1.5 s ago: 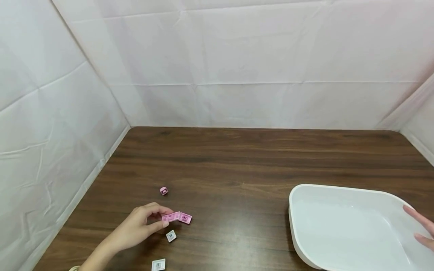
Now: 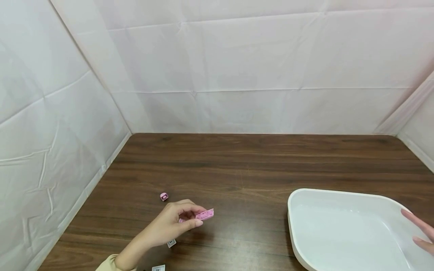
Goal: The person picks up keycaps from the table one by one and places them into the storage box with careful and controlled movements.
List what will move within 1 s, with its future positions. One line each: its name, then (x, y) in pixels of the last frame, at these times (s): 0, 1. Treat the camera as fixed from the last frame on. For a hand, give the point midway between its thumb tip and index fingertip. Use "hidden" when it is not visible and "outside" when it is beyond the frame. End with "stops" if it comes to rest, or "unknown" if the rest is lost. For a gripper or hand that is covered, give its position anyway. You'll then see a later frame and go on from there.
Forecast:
pink rectangular keycap: (205, 215) (234, 215)
left hand: (207, 215) (235, 215)

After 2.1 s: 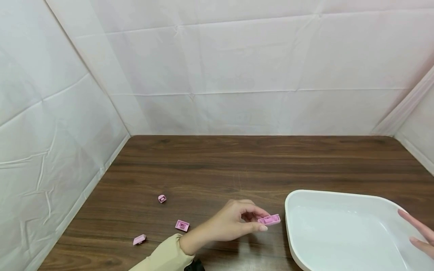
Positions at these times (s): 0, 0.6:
pink rectangular keycap: (269, 220) (284, 221)
left hand: (267, 221) (282, 221)

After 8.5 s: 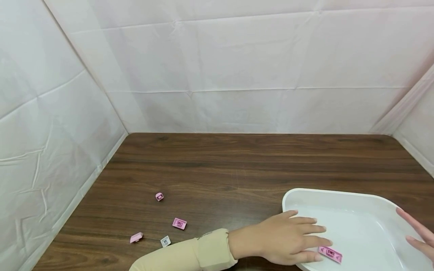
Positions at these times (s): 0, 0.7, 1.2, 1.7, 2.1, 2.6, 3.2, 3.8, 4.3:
left hand: (323, 249) (317, 252) (310, 249) unknown

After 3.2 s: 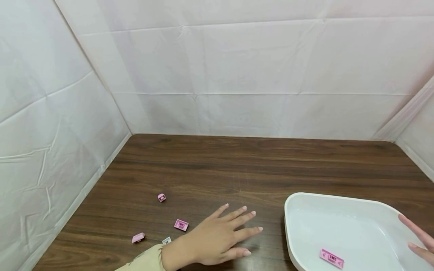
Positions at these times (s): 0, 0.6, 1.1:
left hand: (257, 236) (239, 229) unknown

